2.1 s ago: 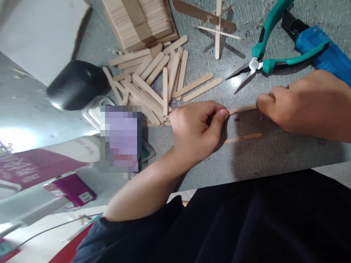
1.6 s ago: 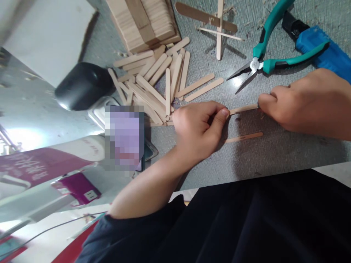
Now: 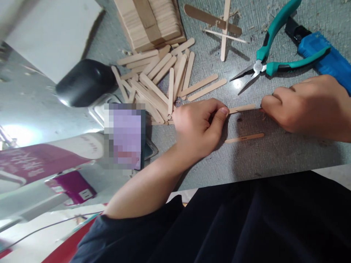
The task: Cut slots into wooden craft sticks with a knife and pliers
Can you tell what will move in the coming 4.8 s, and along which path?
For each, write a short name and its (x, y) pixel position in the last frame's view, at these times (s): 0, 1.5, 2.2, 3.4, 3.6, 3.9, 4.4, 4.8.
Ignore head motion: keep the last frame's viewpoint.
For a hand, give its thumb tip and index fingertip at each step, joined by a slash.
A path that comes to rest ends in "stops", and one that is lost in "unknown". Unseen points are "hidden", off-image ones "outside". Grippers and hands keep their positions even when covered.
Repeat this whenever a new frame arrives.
wooden craft stick: (236, 110) (239, 111) (234, 103) (212, 88) (208, 88) (217, 92) (223, 101) (225, 101)
pink-handled knife: (259, 109) (262, 110) (265, 96) (264, 87) (253, 118) (258, 126) (255, 129) (254, 129)
left hand: (225, 109)/(225, 120) (228, 110)/(225, 121) (225, 108)/(226, 113) (232, 109)/(214, 99) (227, 113)/(218, 92) (228, 119)/(232, 97) (248, 133)/(238, 105) (245, 126)/(240, 106)
right hand: (280, 97)/(283, 110) (271, 104)/(284, 109) (263, 100)/(273, 99) (251, 89)/(261, 106) (245, 135)/(269, 127) (249, 137)/(263, 143) (241, 133)/(262, 148) (239, 133)/(261, 148)

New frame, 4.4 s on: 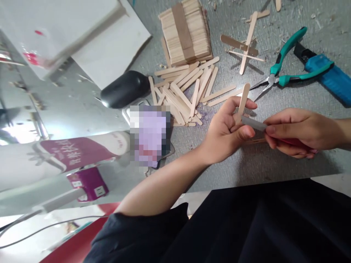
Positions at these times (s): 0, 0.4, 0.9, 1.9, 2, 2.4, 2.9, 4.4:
wooden craft stick: (242, 105) (243, 106) (242, 108) (245, 106) (245, 106) (240, 98) (245, 103) (236, 97)
pink-handled knife: (269, 129) (268, 130) (265, 132) (262, 133) (263, 133) (269, 129) (267, 127) (282, 118)
left hand: (267, 129)/(252, 110) (263, 124)/(253, 112) (254, 128)/(257, 115) (252, 122)/(253, 118) (252, 121)/(253, 118) (256, 126)/(252, 103) (264, 124)/(258, 111) (237, 96)/(229, 104)
right hand: (257, 132)/(274, 148) (256, 132)/(273, 148) (250, 135)/(271, 149) (250, 133)/(270, 150) (250, 133)/(270, 150) (257, 134)/(275, 150) (255, 130)/(272, 147) (261, 130)/(278, 126)

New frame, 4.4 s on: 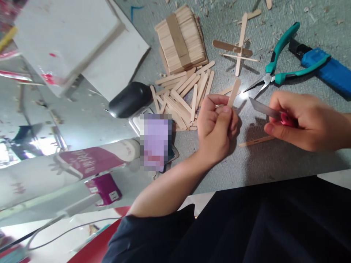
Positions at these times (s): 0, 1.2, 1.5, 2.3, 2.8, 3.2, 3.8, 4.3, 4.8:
wooden craft stick: (232, 99) (250, 119) (251, 117) (252, 116) (255, 118) (256, 117) stops
pink-handled knife: (280, 116) (278, 104) (272, 116) (267, 114) (266, 111) (270, 109) (276, 107) stops
left hand: (232, 98)/(227, 106) (255, 133)/(253, 107) (257, 130)/(252, 107) (256, 130)/(254, 104) (260, 130)/(262, 106) (264, 133)/(257, 100) (260, 131)/(264, 99) (262, 127)/(263, 96) (261, 128)/(263, 96)
right hand: (259, 129)/(277, 124) (276, 107)/(278, 102) (280, 115)/(282, 115) (286, 114)/(283, 119) (292, 110)/(280, 112) (297, 110)/(286, 113) (284, 109)/(293, 110) (282, 111)/(294, 114) (283, 111)/(293, 114)

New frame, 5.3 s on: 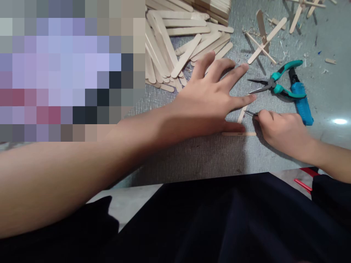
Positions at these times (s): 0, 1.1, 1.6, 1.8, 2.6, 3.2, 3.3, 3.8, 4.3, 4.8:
wooden craft stick: (242, 114) (242, 114) (242, 114) (241, 113) (240, 114) (235, 116) (234, 115) (236, 113) (232, 90) (231, 89)
pink-handled knife: (256, 115) (253, 118) (254, 118) (257, 115) (268, 110) (270, 111) stops
blue utility knife: (301, 99) (301, 99) (301, 99) (301, 99) (301, 99) (301, 99) (301, 99) (298, 99) (317, 91) (312, 104)
left hand: (243, 127)/(254, 100) (240, 123)/(250, 99) (242, 124)/(251, 99) (241, 126)/(255, 100) (241, 128)/(255, 99) (236, 135)/(244, 101) (236, 136)/(242, 102) (234, 125)/(249, 101) (236, 108)/(240, 95) (235, 106)/(238, 97)
right hand: (260, 118)/(266, 125) (268, 123)/(263, 126) (265, 123)/(265, 128) (262, 119)/(263, 124) (265, 110)/(266, 113) (261, 113)/(268, 114) (260, 114)/(268, 114) (286, 99)/(289, 98) (307, 90)/(301, 94) (297, 103)/(291, 104)

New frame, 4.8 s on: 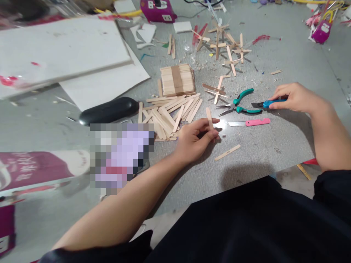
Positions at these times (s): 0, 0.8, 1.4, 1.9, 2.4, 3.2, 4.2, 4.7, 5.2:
wooden craft stick: (210, 121) (209, 121) (208, 120) (209, 119) (210, 120) (212, 111) (224, 131) (228, 141) (228, 140)
blue utility knife: (272, 103) (271, 101) (272, 99) (267, 104) (263, 108) (242, 112) (243, 124) (243, 129) (244, 134)
left hand: (217, 131)/(219, 124) (217, 131)/(218, 124) (217, 130)/(217, 123) (217, 130)/(219, 123) (216, 130)/(219, 124) (220, 118)/(219, 128) (214, 133)/(210, 145) (221, 144)/(214, 151) (220, 143)/(215, 151)

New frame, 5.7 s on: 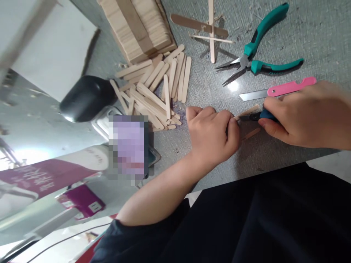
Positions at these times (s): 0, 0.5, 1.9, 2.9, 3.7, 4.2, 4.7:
wooden craft stick: (241, 115) (240, 114) (240, 117) (231, 110) (237, 109) (240, 114) (238, 113)
blue utility knife: (271, 115) (270, 116) (270, 114) (266, 109) (270, 106) (279, 97) (276, 100)
left hand: (233, 119)/(228, 131) (231, 118)/(228, 132) (236, 123)/(230, 138) (229, 117)/(224, 131) (237, 116)/(228, 131) (240, 121)/(229, 135) (236, 119)/(228, 135)
right hand: (258, 123)/(279, 120) (259, 119)/(275, 117) (253, 121)/(276, 114) (251, 116)/(259, 102) (252, 116)/(267, 98) (249, 121)/(269, 101) (246, 121)/(263, 99)

